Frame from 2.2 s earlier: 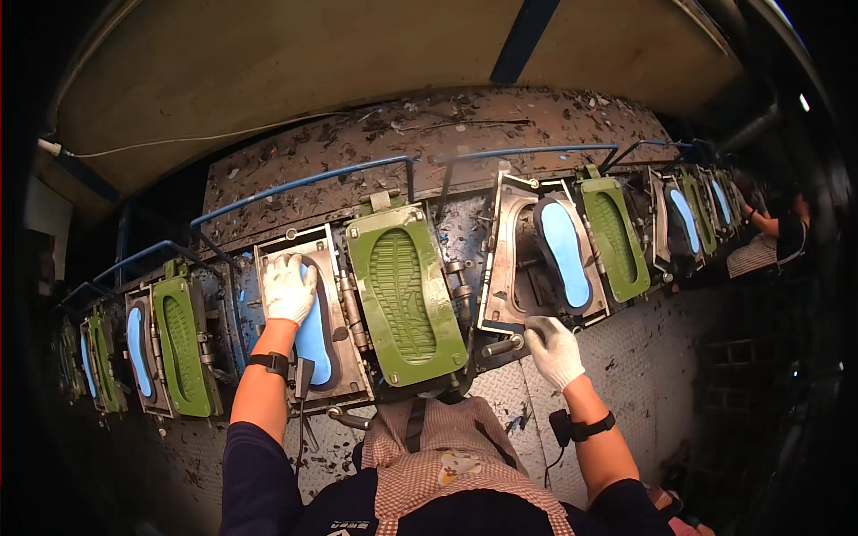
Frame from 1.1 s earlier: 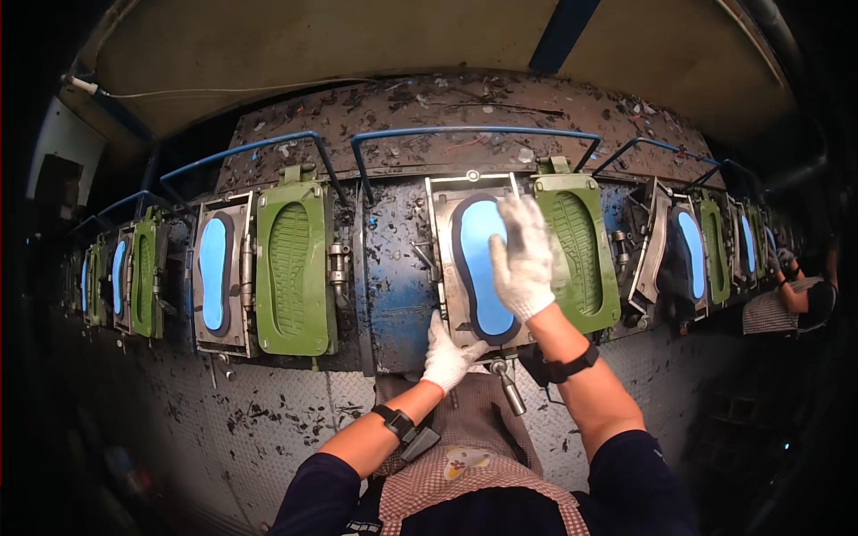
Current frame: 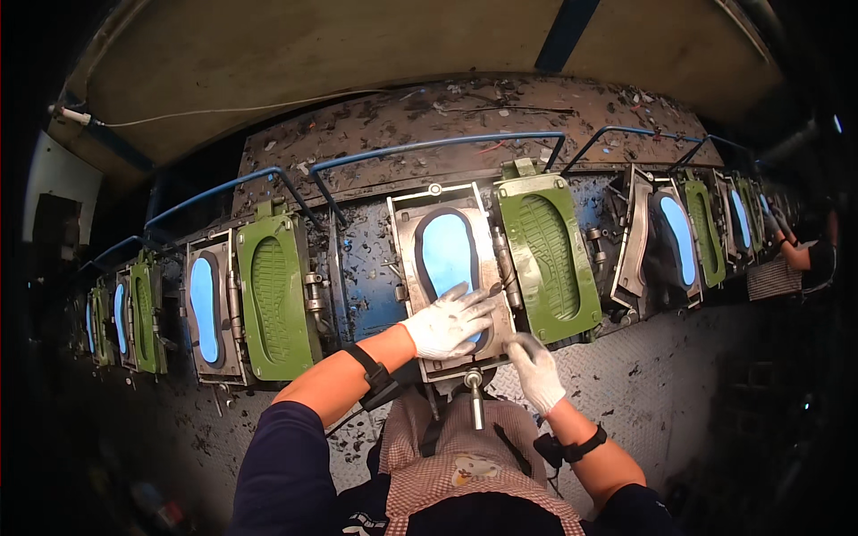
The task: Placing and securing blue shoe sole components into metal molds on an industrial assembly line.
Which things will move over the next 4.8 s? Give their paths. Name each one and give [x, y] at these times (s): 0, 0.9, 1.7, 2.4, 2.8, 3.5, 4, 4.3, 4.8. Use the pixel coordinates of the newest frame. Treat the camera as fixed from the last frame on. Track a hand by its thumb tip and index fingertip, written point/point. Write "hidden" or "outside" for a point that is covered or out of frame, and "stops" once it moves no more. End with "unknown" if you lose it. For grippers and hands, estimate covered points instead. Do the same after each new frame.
shoe form with blue sole: [677, 241] [677, 241] [672, 240] [694, 247] [691, 249] [695, 246] [689, 239] [693, 247] [693, 247]
hinged metal mold frame: [634, 241] [634, 241] [644, 240] [665, 253] [682, 250] stops
left hand: [471, 346]/[489, 319] [405, 319]/[398, 310] [636, 322]/[630, 295] [674, 309]/[641, 294] [676, 302]/[677, 272] [688, 303]/[691, 286] [690, 300]/[693, 286] [689, 305]/[694, 281] [635, 218]/[615, 214]
right hand: [500, 348]/[498, 340] [560, 368]/[561, 357] [660, 228]/[655, 221] [698, 212]/[694, 206] [690, 266]/[685, 249] [686, 244]/[685, 233] [667, 200]/[663, 197] [703, 298]/[695, 304] [691, 335]/[693, 330]

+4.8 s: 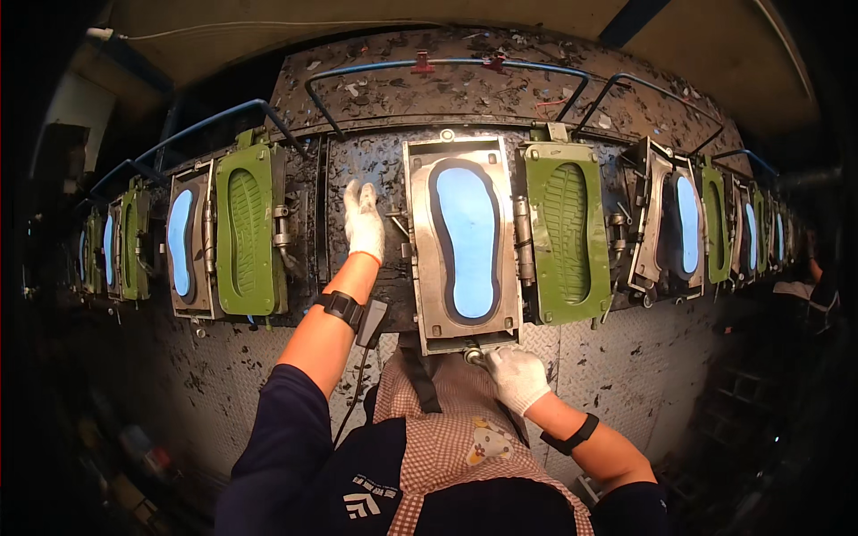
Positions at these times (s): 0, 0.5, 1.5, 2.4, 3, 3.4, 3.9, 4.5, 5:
shoe form with blue sole: [686, 224] [686, 224] [694, 227] [709, 226] [692, 221] [691, 229] stops
hinged metal mold frame: [652, 218] [652, 218] [652, 218] [671, 226] [681, 228] stops
metal clamp lever: [483, 359] [499, 363] [496, 363] hidden hidden hidden hidden hidden hidden
metal clamp lever: hidden hidden [689, 326] [689, 326] [689, 326] [689, 326] [689, 326] [685, 310] [700, 309]
left hand: [376, 186]/[374, 180] [416, 311]/[409, 296] [540, 218]/[527, 183] [670, 288]/[633, 261] [679, 265]/[677, 258] [677, 283]/[684, 268] [680, 274]/[685, 262] [635, 190]/[621, 180] [605, 275]/[598, 274]
right hand: [489, 368]/[496, 362] [512, 371]/[515, 349] [662, 222]/[662, 212] [695, 216]/[698, 197] [686, 257]/[685, 256] [681, 199]/[683, 191] [700, 274]/[694, 271] [686, 321]/[683, 316] [689, 262]/[684, 261]

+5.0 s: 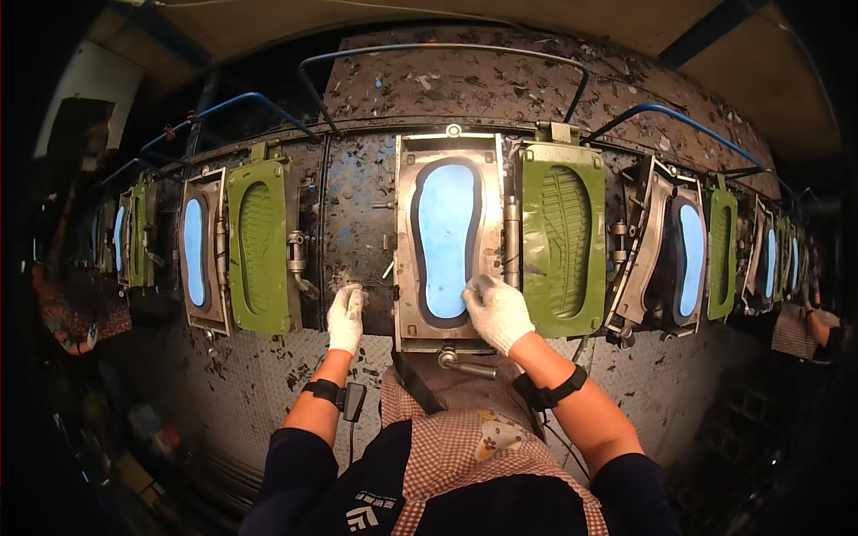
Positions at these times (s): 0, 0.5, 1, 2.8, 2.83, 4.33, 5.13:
shoe form with blue sole: [771, 263] [771, 263] [771, 263] [771, 263] [771, 263] [771, 263] [756, 254]
left hand: [357, 291]/[360, 287] [472, 204]/[470, 180] [477, 191]/[471, 163] [667, 314]/[676, 300] [667, 314]/[676, 300] [620, 297]/[611, 291] [746, 295]/[749, 278]
right hand: [468, 294]/[473, 291] [480, 327]/[486, 324] [657, 308]/[664, 308] [668, 224]/[673, 205] [668, 222]/[672, 204] [718, 346]/[711, 344] [747, 244]/[746, 234]

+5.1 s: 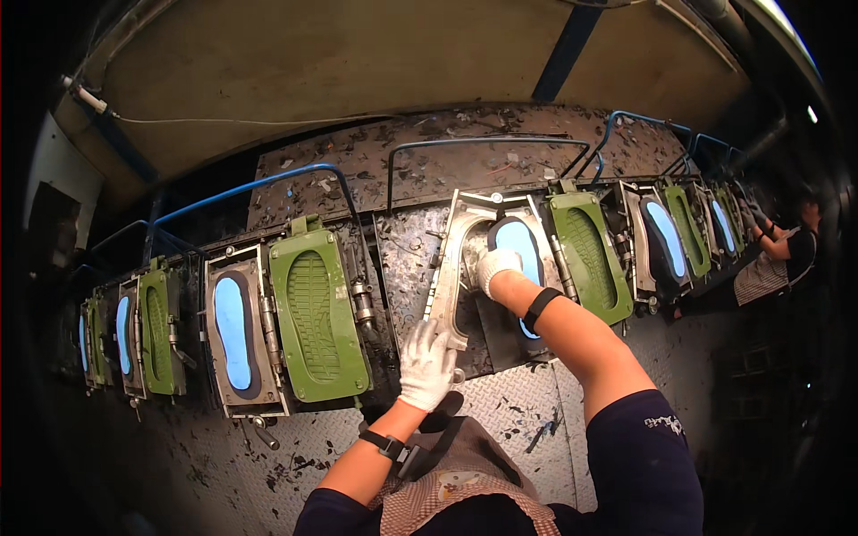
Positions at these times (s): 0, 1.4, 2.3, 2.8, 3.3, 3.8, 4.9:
hinged metal mold frame: [454, 275] [518, 283] stops
metal clamp lever: hidden [540, 380] [540, 380] [540, 380] [555, 371] [577, 367] [577, 367]
left hand: [450, 354]/[439, 329] [492, 314]/[469, 309] [538, 338]/[543, 322] [541, 349]/[544, 325] [541, 341]/[557, 308] [437, 316]/[445, 320] [447, 317]/[449, 310]
right hand: [486, 270]/[487, 256] [554, 277]/[550, 273] [489, 249]/[497, 230] [557, 288]/[550, 289] [576, 396]/[579, 391] [608, 364]/[602, 353] [671, 312]/[667, 308]

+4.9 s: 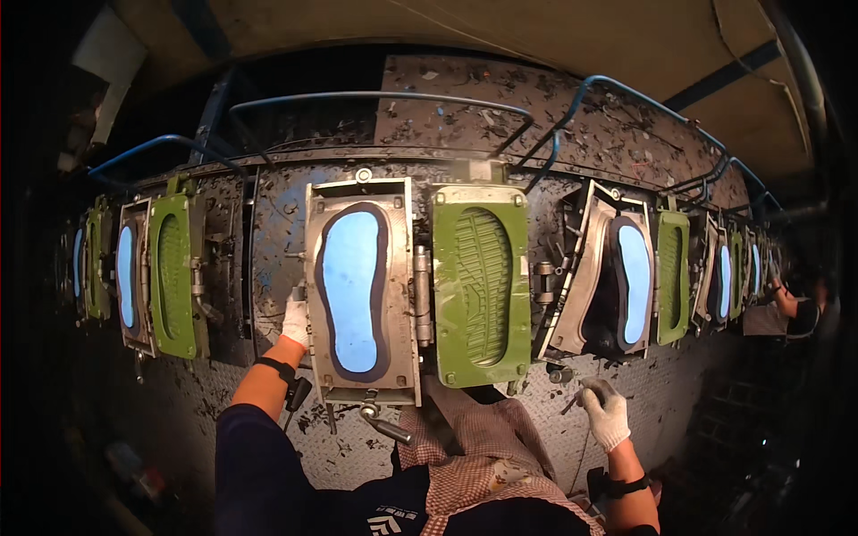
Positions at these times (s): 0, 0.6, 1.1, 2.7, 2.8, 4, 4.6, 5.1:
hinged metal mold frame: [579, 275] [567, 277] [587, 276] [616, 279] stops
metal clamp lever: hidden hidden [601, 386] [624, 387] [623, 386] [647, 367] [647, 367] hidden
left hand: [316, 295]/[322, 287] [542, 368]/[521, 333] [576, 321]/[549, 316] [626, 352]/[632, 317] [626, 351]/[632, 316] [617, 334]/[625, 317] [691, 318]/[675, 302] [692, 295]/[674, 291]
right hand: [586, 391]/[585, 381] [597, 256]/[597, 246] [654, 242]/[652, 224] [610, 390]/[603, 394] [610, 390]/[607, 393] [701, 274]/[700, 265] [700, 258]/[698, 255] [707, 278]/[710, 261]

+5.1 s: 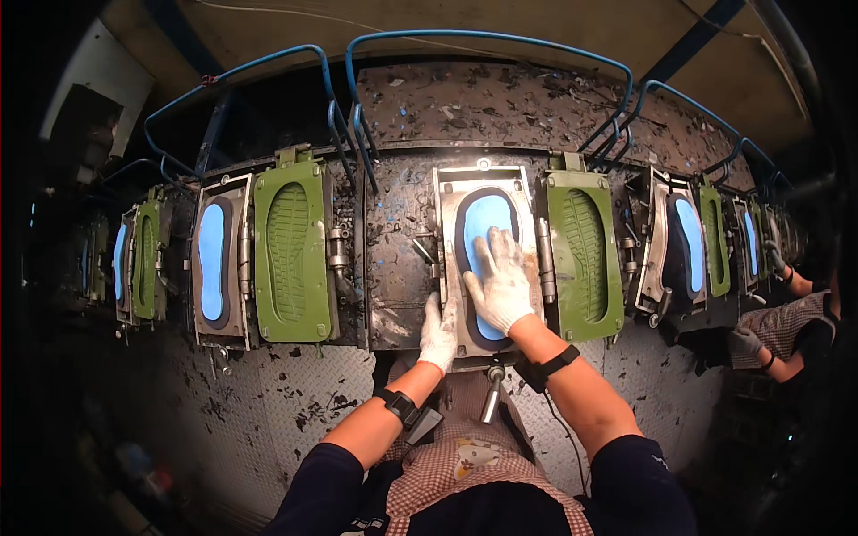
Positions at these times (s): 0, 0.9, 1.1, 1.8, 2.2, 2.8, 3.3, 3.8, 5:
shoe form with blue sole: [489, 264] [487, 243] [478, 250] [497, 255] stops
shoe form with blue sole: [690, 245] [690, 245] [690, 245] [690, 245] [690, 245] [682, 230] [679, 232] [675, 232] [667, 237]
hinged metal mold frame: [654, 244] [654, 244] [654, 244] [654, 244] [654, 244] [654, 244] [661, 233] [670, 231] [665, 238]
metal clamp lever: [492, 397] [492, 397] [492, 397] [509, 375] [508, 376] hidden hidden hidden hidden
left hand: [451, 294]/[434, 285] [489, 326]/[494, 305] [485, 327]/[496, 307] [375, 213]/[378, 215] [413, 279]/[404, 267] [578, 302]/[558, 272] [651, 298]/[625, 276] [667, 289]/[646, 259] [674, 287]/[685, 270]
right hand: [470, 262]/[477, 229] [457, 205]/[473, 181] [515, 248]/[521, 230] [526, 384]/[516, 375] [615, 350]/[601, 354] [660, 222]/[663, 216] [665, 211]/[663, 208] [669, 219]/[670, 198] [696, 272]/[686, 276]

